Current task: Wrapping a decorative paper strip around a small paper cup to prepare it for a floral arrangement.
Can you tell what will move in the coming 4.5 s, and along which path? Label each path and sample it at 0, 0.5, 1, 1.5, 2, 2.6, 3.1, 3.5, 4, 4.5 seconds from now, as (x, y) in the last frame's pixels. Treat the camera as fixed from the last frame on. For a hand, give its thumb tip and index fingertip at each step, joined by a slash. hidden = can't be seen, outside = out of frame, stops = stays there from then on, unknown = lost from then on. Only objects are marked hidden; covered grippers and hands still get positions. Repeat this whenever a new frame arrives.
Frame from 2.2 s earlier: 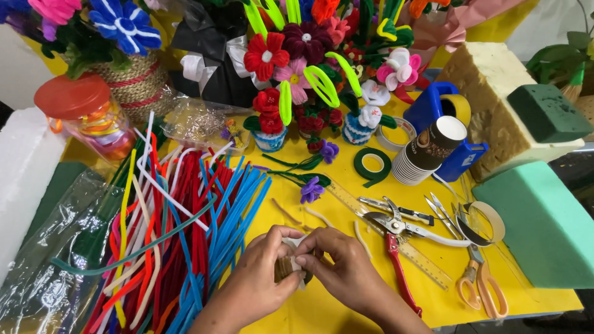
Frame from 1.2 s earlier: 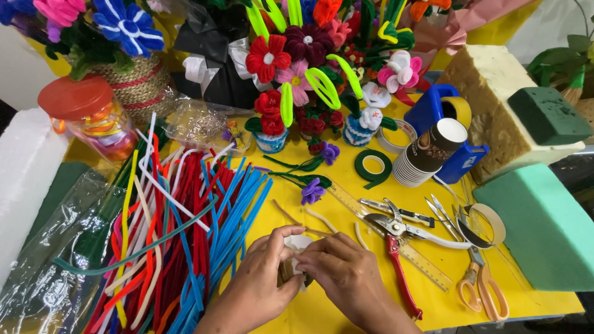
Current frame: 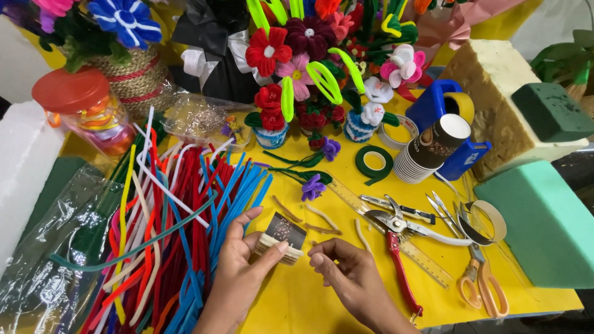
small paper cup partly covered with pipe cleaners: (282, 240) (288, 244) (292, 245) (289, 240) (297, 241) (301, 240) (295, 238) (280, 243) (275, 240) (288, 251)
left hand: (284, 243)/(265, 209) (289, 247)/(268, 214) (292, 252)/(272, 218) (301, 259)/(264, 232) (302, 256)/(272, 225) (286, 243)/(288, 251) (310, 262)/(270, 213) (304, 252)/(266, 210) (283, 243)/(261, 207) (292, 262)/(285, 212)
right hand: (314, 257)/(309, 260) (307, 256)/(307, 262) (311, 260)/(315, 261) (315, 251)/(313, 250) (316, 255)/(316, 260) (318, 250)/(319, 260) (323, 244)/(322, 250) (318, 252)/(308, 250) (346, 236)/(342, 224) (326, 221)/(331, 210)

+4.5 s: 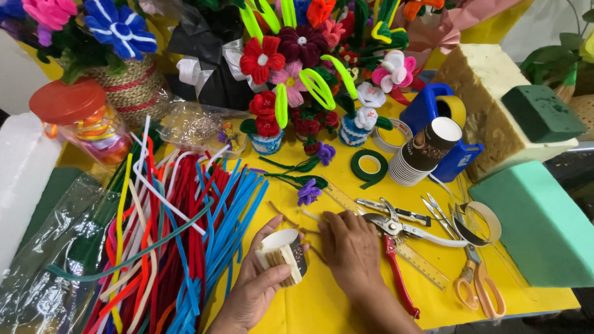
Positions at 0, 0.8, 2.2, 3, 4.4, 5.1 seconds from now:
small paper cup partly covered with pipe cleaners: (283, 257) (287, 254) (286, 256) (287, 257) (293, 266) (292, 242)
short cream pipe cleaner piece: (314, 216) (299, 242) (296, 264) (301, 269) (301, 275) (289, 251)
left hand: (287, 268)/(280, 218) (298, 266)/(280, 223) (301, 265)/(295, 265) (301, 263)/(300, 260) (312, 271)/(299, 270) (290, 250)/(291, 245)
right hand: (321, 226)/(326, 215) (314, 245)/(316, 243) (291, 256)/(294, 253) (293, 252)/(298, 252) (302, 262)/(307, 262) (308, 261)/(307, 261)

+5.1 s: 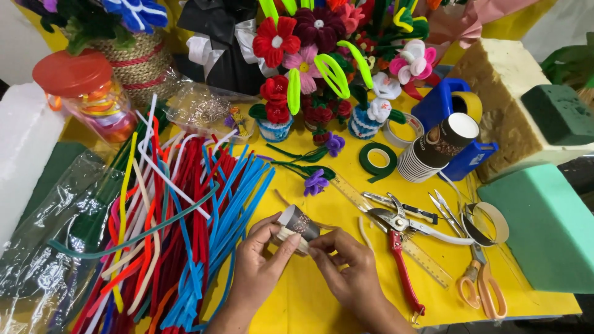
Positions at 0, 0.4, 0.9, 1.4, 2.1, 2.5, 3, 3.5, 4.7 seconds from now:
small paper cup partly covered with pipe cleaners: (298, 230) (297, 231) (293, 233) (290, 230) (282, 227) (286, 233) (287, 232) (291, 229) (299, 231)
short cream pipe cleaner piece: (295, 238) (297, 241) (295, 243) (293, 244) (292, 242) (289, 254) (293, 251) (295, 245) (297, 238)
left hand: (296, 238)/(296, 233) (293, 235)/(296, 235) (285, 234)/(292, 236) (281, 238)/(286, 240) (286, 245)/(280, 247) (297, 255)/(288, 261) (298, 255)/(292, 257) (286, 244)/(286, 243) (291, 240)/(283, 214)

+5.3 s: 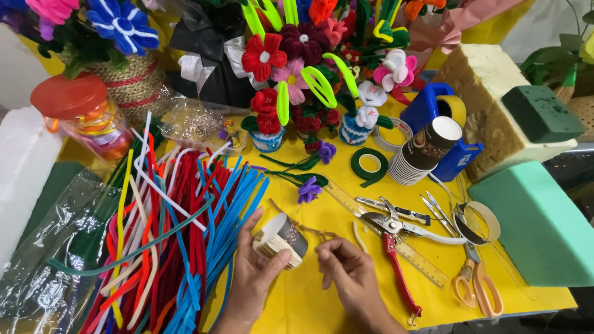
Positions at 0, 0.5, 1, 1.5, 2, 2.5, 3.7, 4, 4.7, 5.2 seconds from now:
small paper cup partly covered with pipe cleaners: (280, 242) (286, 247) (294, 248) (297, 251) (296, 253) (296, 253) (294, 258) stops
short cream pipe cleaner piece: (359, 238) (356, 232) (303, 251) (306, 257) (305, 260) (306, 262) (307, 269) stops
left hand: (286, 252)/(262, 211) (290, 256)/(281, 226) (301, 258)/(295, 261) (305, 259)/(297, 260) (303, 257)/(300, 263) (303, 255)/(302, 260) (311, 263)/(303, 273) (309, 266)/(303, 273) (313, 270)/(303, 273) (312, 270)/(303, 275)
right hand: (321, 252)/(314, 258) (357, 238)/(361, 241) (313, 264)/(314, 261) (313, 263)/(317, 262) (310, 264)/(319, 262) (314, 275)/(320, 275) (307, 255)/(308, 249) (305, 255)/(310, 254) (305, 256)/(311, 257) (303, 262)/(306, 258)

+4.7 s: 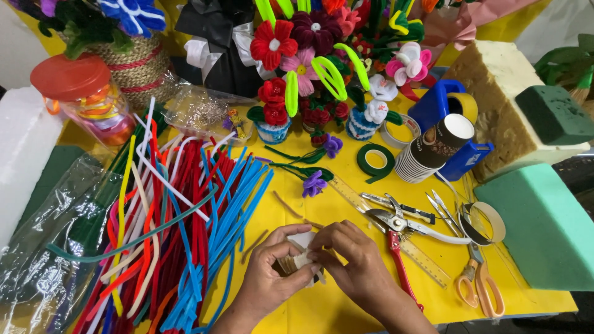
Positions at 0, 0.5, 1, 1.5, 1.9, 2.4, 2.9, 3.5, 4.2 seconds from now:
small paper cup partly covered with pipe cleaners: (299, 256) (299, 257) (300, 258) (299, 253) (289, 243) (289, 242) (285, 238) stops
short cream pipe cleaner piece: (313, 266) (312, 269) (312, 272) (309, 262) (298, 254) (291, 251) stops
left hand: (317, 266)/(307, 269) (317, 267)/(307, 271) (320, 270)/(306, 277) (307, 256)/(305, 256) (293, 240)/(295, 243) (291, 240)/(290, 250) (284, 236)/(287, 238) (284, 238)/(285, 240) (281, 239)/(284, 242)
right hand: (310, 251)/(317, 253) (309, 258)/(312, 254) (311, 260)/(320, 263) (323, 242)/(314, 237) (310, 260)/(311, 257) (307, 261)/(300, 254) (305, 259)/(304, 258) (302, 256)/(301, 262) (301, 253)/(300, 260)

